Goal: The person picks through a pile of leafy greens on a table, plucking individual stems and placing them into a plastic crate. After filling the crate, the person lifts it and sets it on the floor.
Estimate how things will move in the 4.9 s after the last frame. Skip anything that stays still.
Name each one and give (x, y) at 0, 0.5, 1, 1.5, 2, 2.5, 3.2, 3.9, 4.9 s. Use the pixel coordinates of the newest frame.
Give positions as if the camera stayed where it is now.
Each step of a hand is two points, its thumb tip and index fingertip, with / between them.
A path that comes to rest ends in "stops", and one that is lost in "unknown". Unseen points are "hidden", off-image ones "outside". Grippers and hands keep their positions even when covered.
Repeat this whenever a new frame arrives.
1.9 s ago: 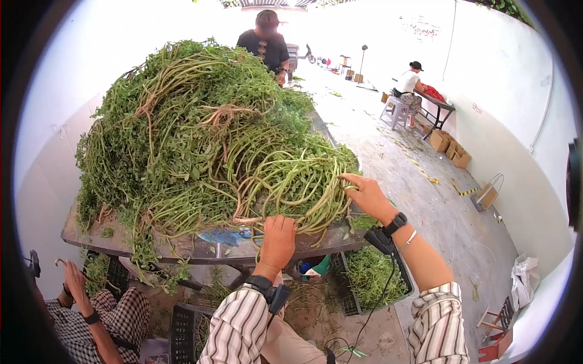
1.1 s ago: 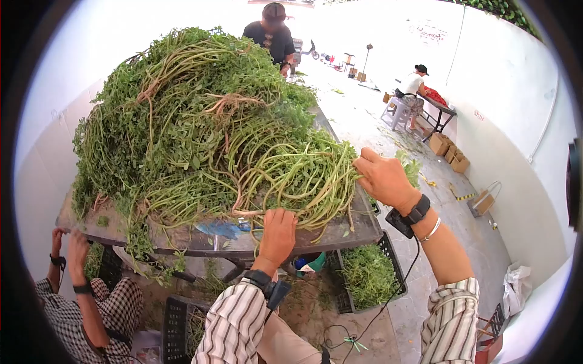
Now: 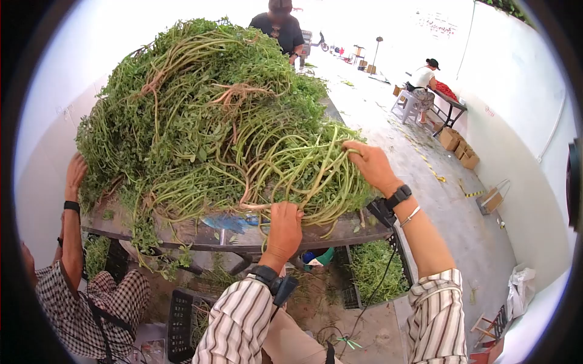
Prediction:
handful of leafy sprigs: (364, 191) (386, 194) (392, 210) (392, 247) (382, 243) (414, 241) hidden hidden hidden
long-stemmed plant with pinkish root: (308, 180) (315, 181) (324, 182) (323, 193) (324, 190) (315, 190) (321, 192) (310, 188) (351, 188)
left hand: (299, 214)/(297, 210) (299, 213)/(297, 210) (300, 211)/(297, 211) (300, 212)/(297, 209) (305, 215)/(303, 212) (303, 214)/(301, 210) (301, 213)/(297, 210) (306, 216)/(304, 212) (315, 198)/(322, 180)
right hand: (349, 156)/(344, 147) (371, 158)/(367, 146) (384, 176)/(388, 171) (387, 216)/(388, 218) (396, 198)/(393, 205) (430, 206)/(426, 211) (363, 202)/(363, 194) (412, 202)/(407, 200) (319, 228)/(323, 205)

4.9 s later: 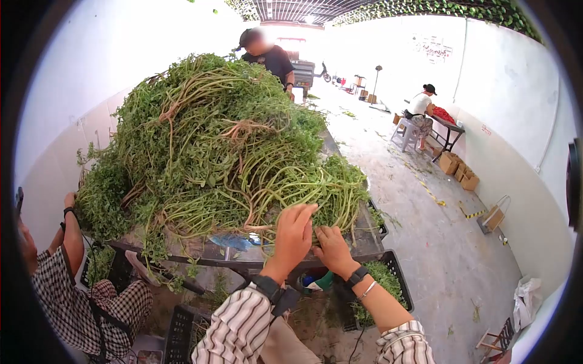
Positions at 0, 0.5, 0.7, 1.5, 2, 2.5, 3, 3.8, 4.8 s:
bunch of green stems: hidden (315, 188) (301, 176) (284, 203) (296, 207) (304, 203) (302, 210) (297, 214) (300, 218)
left hand: (308, 220)/(313, 204) (305, 199)/(304, 190) (291, 193)/(288, 196) (276, 230)/(276, 225) (288, 235)/(285, 231) (295, 235)/(292, 230) (287, 232)/(290, 238) (291, 232)/(289, 237) (293, 233)/(290, 232)
right hand: (314, 249)/(317, 228) (314, 247)/(316, 229) (312, 244)/(314, 227) (325, 244)/(325, 217) (297, 213)/(298, 220) (297, 219)/(303, 224) (331, 208)/(329, 203) (308, 222)/(302, 213) (306, 231)/(309, 228)

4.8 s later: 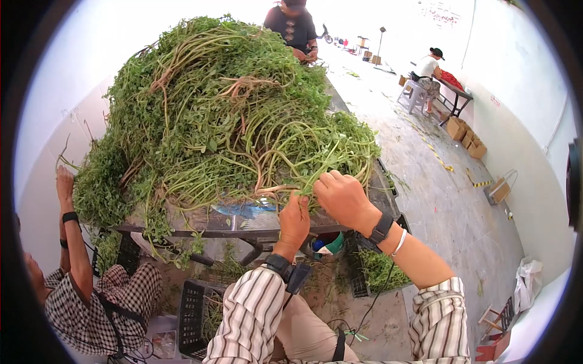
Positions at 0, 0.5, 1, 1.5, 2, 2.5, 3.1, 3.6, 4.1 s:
handful of leafy sprigs: hidden hidden hidden hidden hidden (358, 149) (348, 196) (374, 180) (360, 198)
right hand: (320, 194)/(323, 191) (346, 155)/(337, 159) (326, 175)/(324, 170) (353, 154)/(347, 157) (331, 167)/(326, 159) (343, 169)/(347, 167) (340, 162)/(339, 161) (375, 135)/(372, 144) (345, 167)/(345, 162)

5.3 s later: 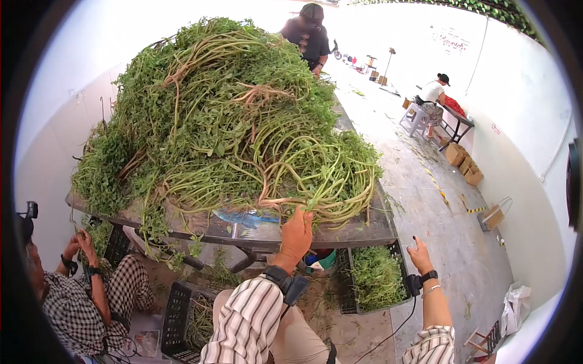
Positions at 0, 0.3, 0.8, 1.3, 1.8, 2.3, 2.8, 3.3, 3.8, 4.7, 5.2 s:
bunch of green stems: (318, 195) (317, 192) (278, 168) (320, 207) (316, 211) (308, 214) (292, 224) (274, 226) (264, 236) (239, 259) (233, 272)
left hand: (311, 213)/(305, 208) (309, 213)/(303, 209) (270, 192)/(281, 202) (305, 226)/(299, 220) (305, 229)/(300, 211) (286, 229)/(289, 214) (266, 234)/(272, 224) (252, 240)/(252, 229) (240, 248)/(246, 233) (219, 267)/(234, 253) (213, 276)/(222, 265)
right hand: (411, 246)/(415, 235) (388, 253)/(390, 243) (338, 245)/(340, 227) (316, 240)/(319, 217) (330, 223)/(329, 211) (325, 223)/(335, 198) (322, 226)/(335, 197) (324, 225)/(335, 197) stops

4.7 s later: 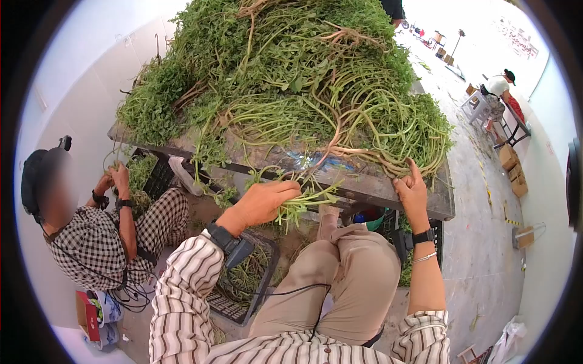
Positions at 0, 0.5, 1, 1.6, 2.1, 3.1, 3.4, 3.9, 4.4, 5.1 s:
bunch of green stems: (302, 201) (291, 214) (266, 207) (249, 197) (231, 207) (202, 238) hidden hidden hidden hidden
left hand: (278, 206)/(298, 194) (267, 216)/(281, 205) (273, 211)/(274, 200) (267, 205)/(269, 196) (252, 215)/(256, 204) (213, 253)/(212, 251) (225, 271)/(218, 257) (292, 195)/(315, 173) (358, 168)/(365, 136) (362, 161)/(364, 148)
right hand: (397, 181)/(407, 159) (397, 181)/(407, 159) (398, 182)/(407, 160) (398, 181)/(408, 160) (398, 181)/(407, 159) (399, 180)/(408, 161) (399, 180)/(407, 161) (399, 180)/(408, 160) (400, 182)/(408, 161) (410, 118)/(398, 112)

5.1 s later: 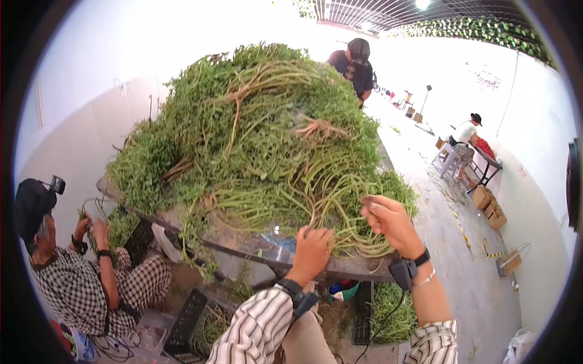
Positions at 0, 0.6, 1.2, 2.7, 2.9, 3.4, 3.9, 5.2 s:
right hand: (372, 206)/(362, 200) (347, 170)/(345, 171) (343, 224)/(338, 228) (361, 236)/(363, 234) (359, 225)/(362, 224) (353, 219)/(347, 211) (350, 237)/(344, 230) (427, 278)/(433, 265)

